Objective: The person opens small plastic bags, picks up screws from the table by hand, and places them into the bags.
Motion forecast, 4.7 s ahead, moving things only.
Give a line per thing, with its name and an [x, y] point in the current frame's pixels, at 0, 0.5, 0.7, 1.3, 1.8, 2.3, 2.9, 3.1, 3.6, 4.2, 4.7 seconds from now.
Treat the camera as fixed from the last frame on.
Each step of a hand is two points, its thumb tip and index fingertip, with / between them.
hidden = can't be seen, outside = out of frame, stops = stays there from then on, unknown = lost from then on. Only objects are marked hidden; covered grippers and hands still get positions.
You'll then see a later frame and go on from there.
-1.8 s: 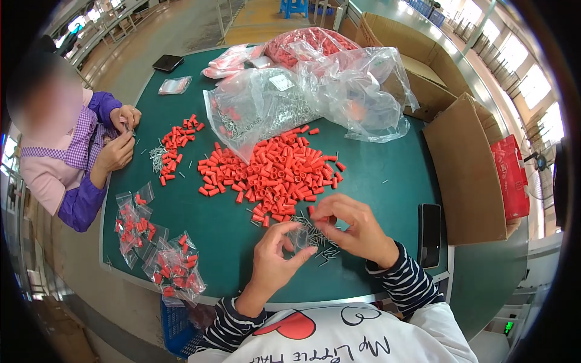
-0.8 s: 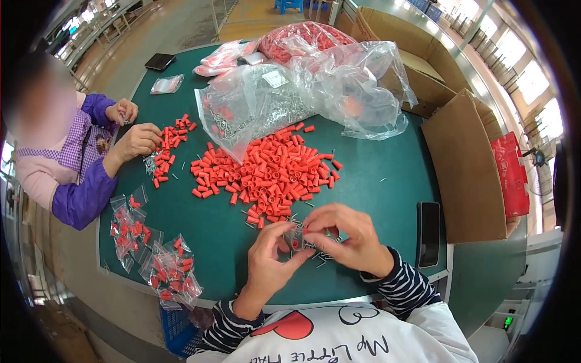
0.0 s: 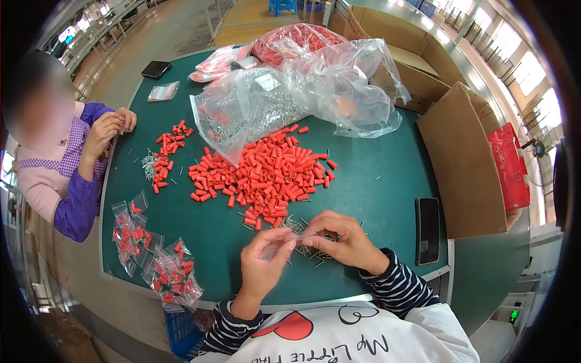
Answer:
small clear zip bag: [290, 241] [297, 243] [300, 244] [208, 272] stops
small clear zip bag: hidden hidden hidden hidden [273, 255] [283, 237] [299, 236] [298, 245] [303, 248] [306, 236] [307, 245]
stack of empty zip bags: [268, 253] [269, 258] [269, 260] [270, 265] [271, 262] [265, 267] hidden hidden hidden hidden hidden
left hand: [293, 243]/[288, 231] [296, 244]/[293, 238] [298, 245]/[296, 239] [253, 223]/[264, 217] [252, 226]/[265, 221] [253, 228]/[261, 214] [293, 241]/[290, 236] [296, 244]/[290, 242] [297, 242]/[297, 241] [295, 231]/[294, 229] [302, 242]/[302, 240]
right hand: [306, 244]/[305, 237] [309, 239]/[308, 235] [307, 244]/[307, 241] [262, 251]/[261, 242] [281, 250]/[285, 247] [301, 238]/[301, 235] [313, 236]/[313, 230] [306, 245]/[305, 238] [309, 246]/[310, 241] [316, 238]/[320, 233] [318, 251]/[319, 246]

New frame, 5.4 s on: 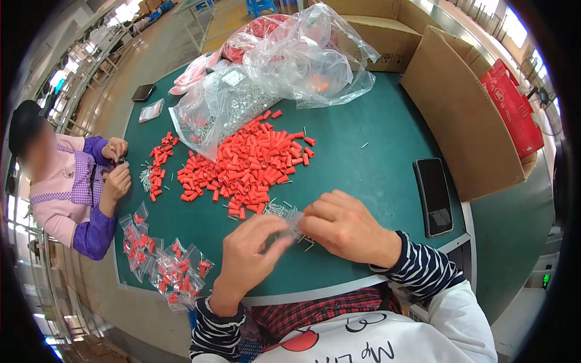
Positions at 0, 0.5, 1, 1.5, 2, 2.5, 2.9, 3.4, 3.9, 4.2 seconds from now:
small clear zip bag: [292, 226] [296, 263] [294, 264] [261, 248] [275, 240] [278, 236] [279, 235] [279, 234] [277, 233] [273, 228]
pinch of silver screws: hidden hidden hidden hidden hidden [293, 216] [286, 211] [265, 222] hidden hidden
red plastic caps: hidden hidden hidden hidden hidden hidden hidden hidden [254, 195] [253, 211]
left hand: [289, 244]/[285, 224] [300, 272]/[299, 237] [297, 267]/[295, 241] [271, 254]/[256, 230] [278, 248]/[265, 225] [280, 247]/[267, 225] [282, 247]/[267, 223] [281, 244]/[266, 221] [277, 242]/[261, 221] [275, 240]/[257, 218]
right hand: [310, 237]/[307, 230] [312, 263]/[301, 257] [316, 262]/[303, 247] [298, 231]/[300, 203] [301, 219]/[300, 207] [301, 216]/[298, 207] [285, 217]/[285, 215] [273, 226]/[266, 218] [265, 201]/[255, 192] [265, 212]/[253, 205]

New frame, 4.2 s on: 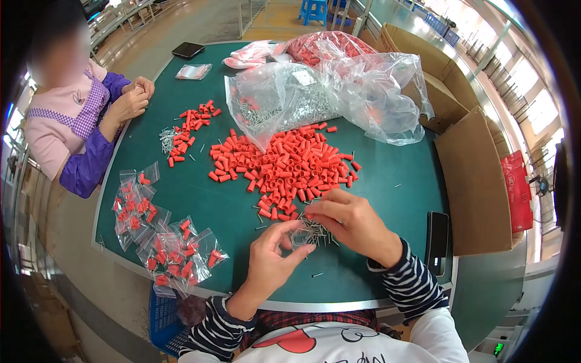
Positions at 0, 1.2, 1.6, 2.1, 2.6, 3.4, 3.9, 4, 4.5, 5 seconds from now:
small clear zip bag: [301, 236] [295, 239] [301, 240] [307, 242] [311, 231] [194, 277] stops
small clear zip bag: hidden hidden hidden hidden hidden [299, 258] [310, 235] [313, 236] [319, 237] [319, 239]
stack of empty zip bags: hidden [280, 253] [281, 253] hidden hidden [296, 263] [285, 264] [291, 269] [280, 248] hidden
red plastic caps: [307, 216] [299, 237] [309, 241] [314, 242] [305, 242] hidden hidden hidden hidden hidden
left hand: [310, 249]/[299, 223] [305, 247]/[301, 219] [302, 245]/[300, 220] [302, 240]/[299, 239] [294, 230]/[294, 224] [284, 225]/[293, 221] [281, 219]/[284, 207] [302, 229]/[301, 217] [309, 237]/[305, 232] [317, 242]/[318, 233]
right hand: [318, 220]/[310, 210] [314, 249]/[312, 228] [315, 243]/[314, 231] [319, 239]/[318, 233] [310, 232]/[310, 225] [302, 249]/[302, 246] [319, 232]/[314, 230] [322, 231]/[316, 231] [330, 238]/[333, 227] [328, 239]/[329, 235]

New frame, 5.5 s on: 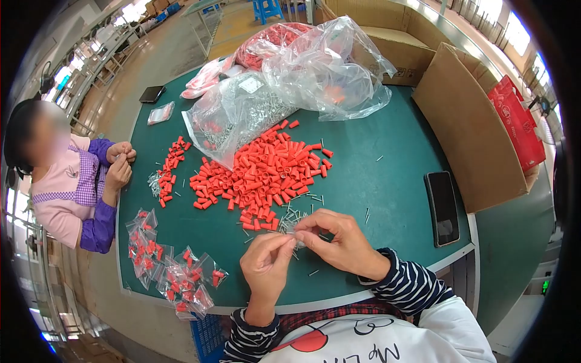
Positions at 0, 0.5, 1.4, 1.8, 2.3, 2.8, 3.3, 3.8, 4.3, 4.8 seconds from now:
small clear zip bag: [295, 239] [292, 232] [308, 238] [314, 256] [312, 257] [267, 241] [284, 237] [291, 239] stops
pinch of silver screws: hidden hidden hidden hidden hidden hidden [307, 222] [313, 212] [312, 217] [322, 214]
left hand: [291, 242]/[288, 236] [294, 242]/[291, 236] [304, 253]/[297, 235] [322, 270]/[315, 241] [314, 265]/[309, 240] [277, 248]/[261, 227] [290, 248]/[275, 227] [298, 249]/[285, 227] stops
right hand: [301, 237]/[299, 229] [301, 239]/[297, 232] [317, 258]/[309, 247] [328, 268]/[316, 260] [329, 269]/[312, 259] [307, 233]/[299, 225] [312, 225]/[308, 221] [315, 213]/[311, 215] [313, 219]/[308, 215] [319, 221]/[320, 220]

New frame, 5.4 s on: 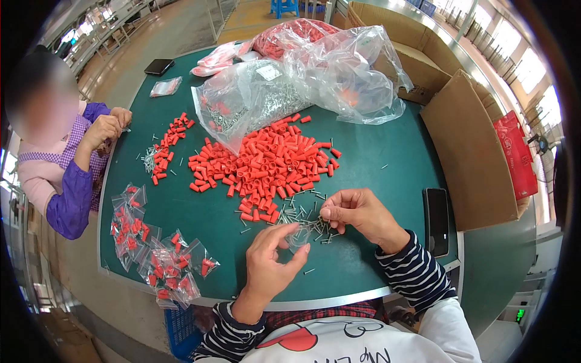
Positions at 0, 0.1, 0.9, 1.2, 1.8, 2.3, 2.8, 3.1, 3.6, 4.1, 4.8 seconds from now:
pinch of silver screws: [324, 214] [322, 216] [301, 240] hidden hidden hidden hidden hidden hidden hidden hidden
red plastic caps: hidden hidden hidden hidden hidden [313, 183] [317, 225] [296, 240] hidden hidden hidden
left hand: [302, 247]/[295, 225] [302, 248]/[295, 225] [305, 251]/[297, 226] [304, 249]/[298, 226] [306, 249]/[298, 226] [304, 248]/[296, 225] [302, 247]/[293, 223] [303, 247]/[294, 223] [306, 248]/[289, 233] [299, 249]/[291, 242] [300, 247]/[296, 243]
right hand: [323, 214]/[321, 212] [322, 215]/[321, 213] [314, 247]/[303, 240] [323, 205]/[316, 196] [310, 189]/[307, 177] [320, 195]/[316, 184] [320, 232]/[305, 218] [317, 247]/[294, 231] [307, 251]/[301, 234] [316, 247]/[310, 240] [320, 241]/[319, 237]

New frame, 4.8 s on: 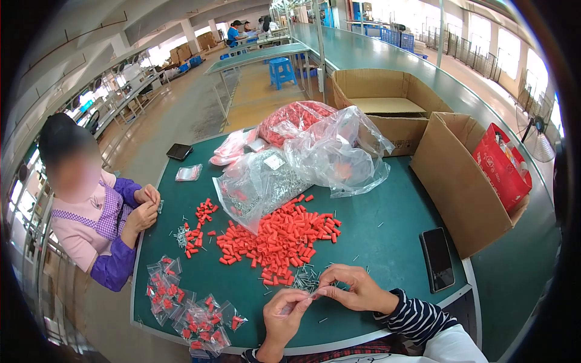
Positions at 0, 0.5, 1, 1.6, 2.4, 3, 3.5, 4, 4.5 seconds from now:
small clear zip bag: [310, 297] [305, 284] hidden hidden hidden hidden hidden hidden hidden
small clear zip bag: hidden hidden hidden [306, 296] [316, 285] [320, 287] [316, 286] [316, 282] [311, 282]
stack of empty zip bags: hidden [295, 318] [288, 317] [302, 308] hidden hidden hidden hidden hidden
left hand: [309, 300]/[306, 297] [297, 290]/[295, 284] [275, 288]/[277, 281] [295, 283]/[297, 274] [296, 274]/[296, 264] [312, 283]/[312, 278] [313, 285]/[309, 282] [316, 284]/[313, 281] [306, 281]/[304, 275]
right hand: [322, 292]/[321, 290] [305, 283]/[305, 278] [290, 302]/[294, 292] [301, 298]/[307, 295] [315, 283]/[320, 282] [318, 280]/[319, 277] [318, 283]/[318, 277] [320, 281]/[319, 278] [324, 289]/[313, 284]

